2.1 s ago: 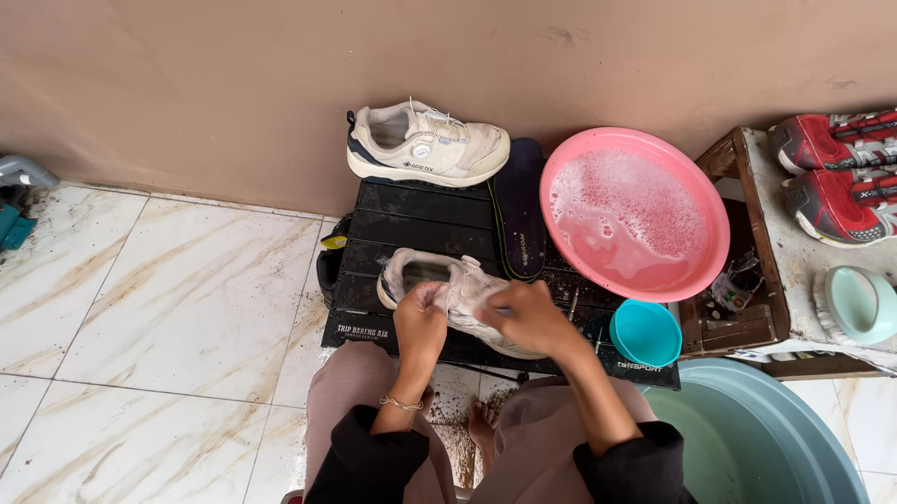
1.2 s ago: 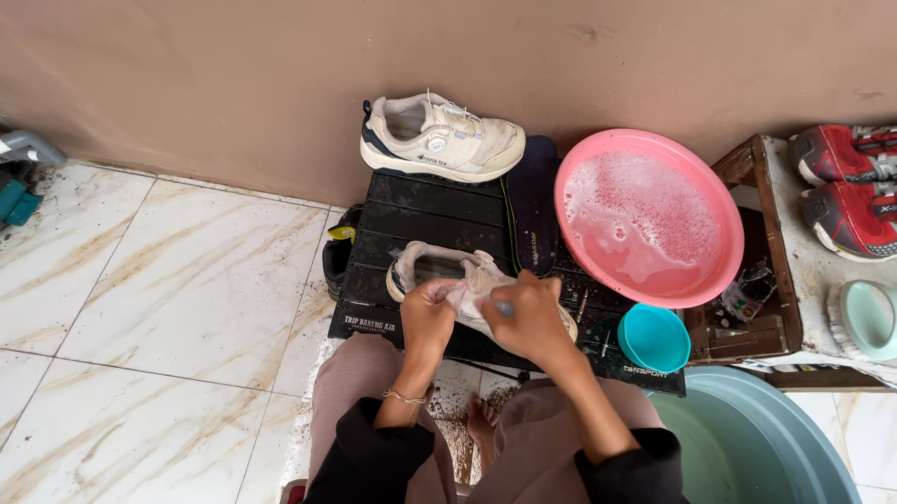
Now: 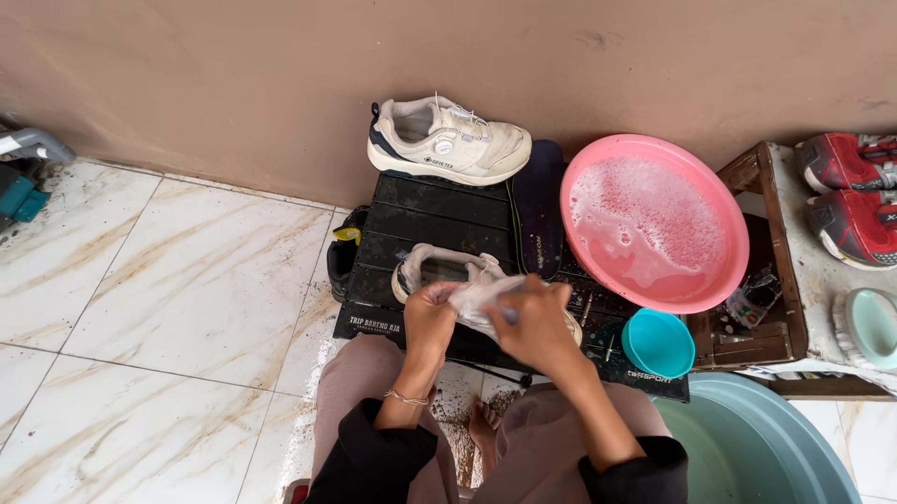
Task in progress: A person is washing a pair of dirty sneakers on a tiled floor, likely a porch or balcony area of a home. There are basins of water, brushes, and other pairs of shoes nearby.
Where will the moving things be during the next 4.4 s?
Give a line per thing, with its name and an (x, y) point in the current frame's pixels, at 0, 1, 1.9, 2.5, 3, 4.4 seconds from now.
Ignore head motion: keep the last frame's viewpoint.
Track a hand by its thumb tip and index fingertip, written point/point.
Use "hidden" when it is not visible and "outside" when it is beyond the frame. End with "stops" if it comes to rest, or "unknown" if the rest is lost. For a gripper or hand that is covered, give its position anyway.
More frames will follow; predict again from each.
gray-blue scrub brush: (505, 302) (503, 296) (500, 294) (505, 297) (516, 303) (527, 287)
right hand: (482, 311)/(496, 325) (482, 301)/(495, 311) (477, 301)/(494, 315) (484, 304)/(500, 317) (492, 305)/(501, 313) (511, 281)/(518, 289)

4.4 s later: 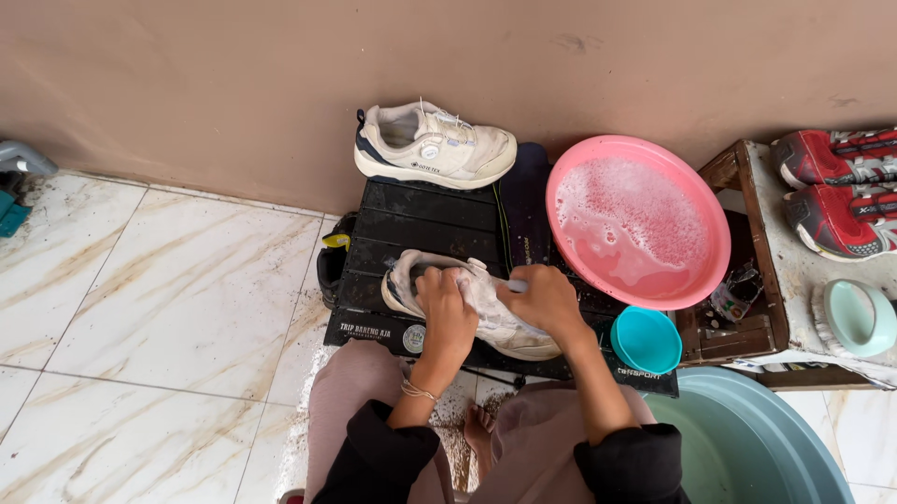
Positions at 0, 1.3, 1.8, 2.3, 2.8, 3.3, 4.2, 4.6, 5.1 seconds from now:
gray-blue scrub brush: (516, 287) (526, 281) (508, 312) (524, 297) (530, 312) (519, 311) (511, 305) (485, 307) (508, 316)
left hand: (459, 287)/(462, 282) (461, 295)/(469, 287) (466, 283)/(465, 284) (477, 277)/(466, 277) (472, 278)/(465, 292) (472, 325)/(462, 317) (468, 305)/(465, 322) (461, 303)/(464, 321) (454, 300)/(453, 328)
right hand: (501, 282)/(508, 290) (509, 280)/(520, 285) (496, 318)/(504, 317) (511, 299)/(519, 301) (517, 292)/(520, 309) (504, 306)/(510, 316) (503, 302)/(514, 320) (461, 318)/(478, 339) (498, 306)/(508, 330)

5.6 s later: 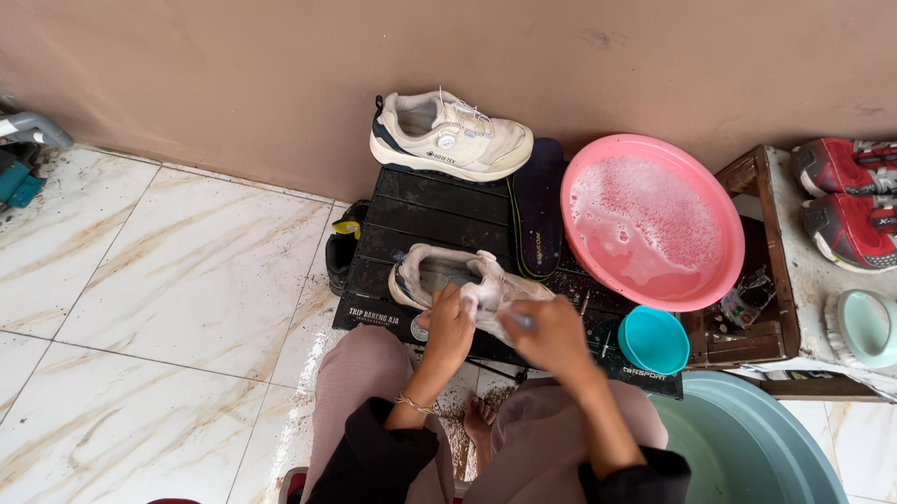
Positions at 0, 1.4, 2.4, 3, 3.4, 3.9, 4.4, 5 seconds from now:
gray-blue scrub brush: (519, 319) (544, 319) (529, 308) (538, 314) (537, 313) (531, 326) (618, 270) (640, 245)
left hand: (468, 294)/(459, 330) (481, 309)/(486, 279) (499, 288)/(491, 289) (500, 286)/(490, 294) (502, 280)/(490, 292) (413, 341)/(391, 243) (442, 292)/(428, 241) (445, 315)/(416, 282)
right hand: (500, 318)/(500, 325) (532, 320)/(536, 330) (525, 304)/(525, 310) (526, 310)/(529, 317) (524, 310)/(533, 312) (523, 306)/(525, 314) (621, 269)/(624, 266) (627, 247)/(639, 237)

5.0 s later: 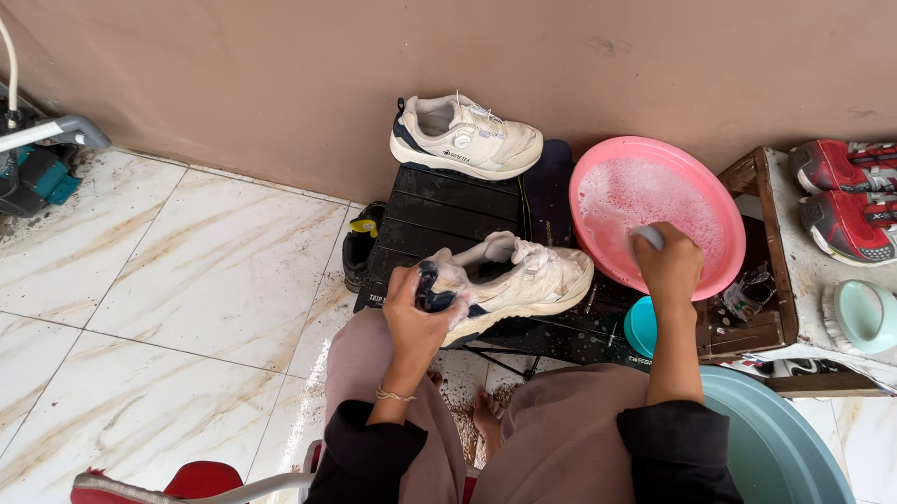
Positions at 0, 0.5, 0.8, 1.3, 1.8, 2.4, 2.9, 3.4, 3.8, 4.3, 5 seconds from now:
soapy white sneaker: (505, 283) (501, 278) (485, 254) (498, 252) (495, 248) (497, 246) (499, 248) (502, 246) (497, 248) stops
gray-blue scrub brush: (646, 239) (647, 256) (643, 255) (628, 261) (525, 295) (497, 289) (493, 302) (490, 286) (521, 292) (485, 302) (514, 279)
left hand: (463, 295)/(437, 264) (436, 299)/(406, 267) (431, 293)/(392, 266) (486, 313)/(456, 295) (484, 317)/(444, 278) (479, 325)/(448, 278) (479, 324)/(446, 278) (484, 322)/(454, 286) (494, 324)/(447, 292) (465, 314)/(476, 325) (471, 303)/(479, 304)
right hand: (633, 241)/(645, 232) (653, 233)/(663, 238) (651, 234)/(661, 239) (627, 240)/(642, 239) (506, 291)/(518, 287) (478, 288)/(484, 290) (482, 301)/(493, 306) (472, 283)/(480, 289) (510, 279)/(519, 289) (466, 301)/(484, 302) (505, 272)/(513, 281)

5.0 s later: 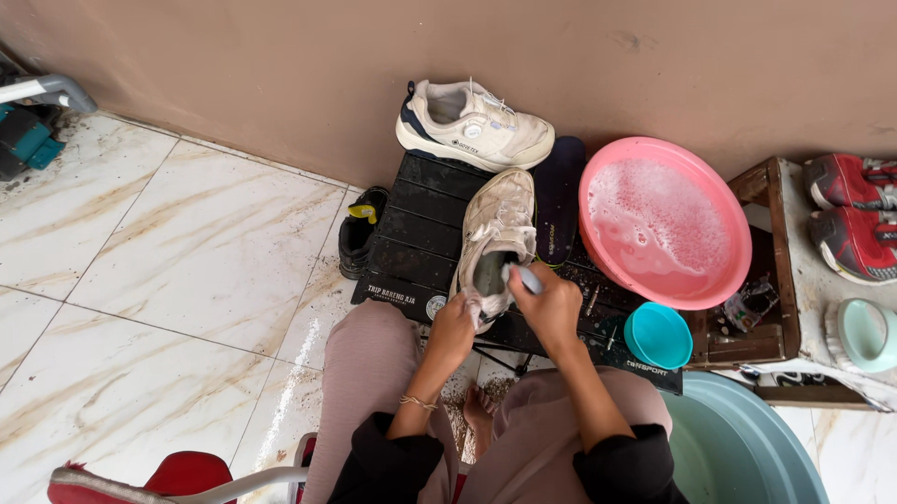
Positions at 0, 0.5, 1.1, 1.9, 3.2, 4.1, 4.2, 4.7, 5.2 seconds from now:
gray-blue scrub brush: (523, 279) (513, 306) (523, 297) (515, 278) (550, 300) (502, 299) (501, 302) (507, 281) (516, 307)
left hand: (475, 300)/(482, 301) (479, 290)/(481, 310) (478, 295)/(468, 289) (481, 292)/(470, 289) (478, 266)/(507, 302) (477, 273)/(436, 296) (475, 268)/(432, 298) (477, 262)/(475, 298) (466, 254)/(470, 291)
right hand: (514, 271)/(521, 281) (495, 303)/(503, 312) (508, 280)/(519, 293) (506, 277)/(516, 289) (538, 272)/(547, 287) (497, 292)/(489, 298) (495, 299)/(490, 304) (500, 275)/(501, 281) (506, 288)/(497, 293)

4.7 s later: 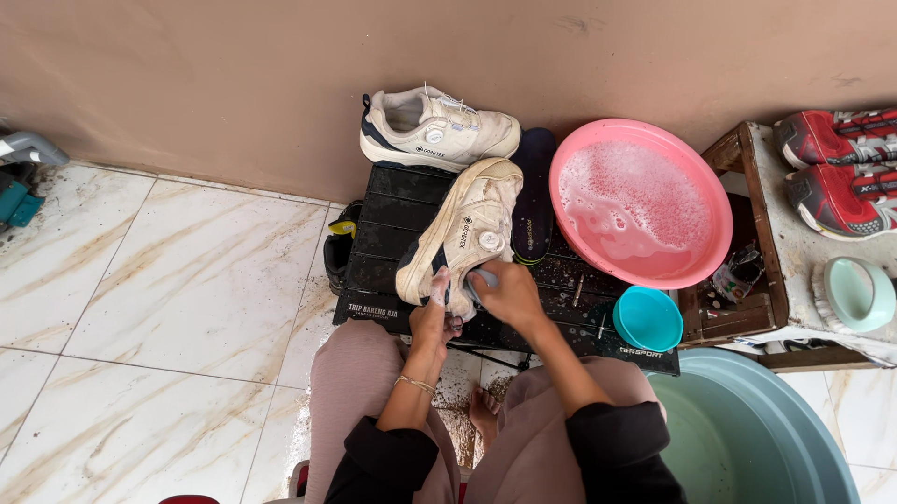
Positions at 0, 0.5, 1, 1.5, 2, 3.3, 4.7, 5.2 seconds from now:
gray-blue scrub brush: (481, 283) (489, 308) (493, 301) (473, 283) (491, 274) (481, 286) (500, 268) (469, 290)
left hand: (447, 268)/(453, 304) (434, 262)/(447, 297) (425, 265)/(451, 298) (407, 282)/(460, 309) (471, 324)/(404, 269) (462, 297)/(424, 267) (479, 289)/(429, 287) (432, 289)/(429, 281)
right hand: (473, 277)/(475, 284) (477, 290)/(470, 297) (487, 278)/(483, 292) (466, 275)/(468, 285) (485, 265)/(485, 275) (457, 302)/(472, 316) (476, 275)/(495, 300) (444, 308)/(450, 311)

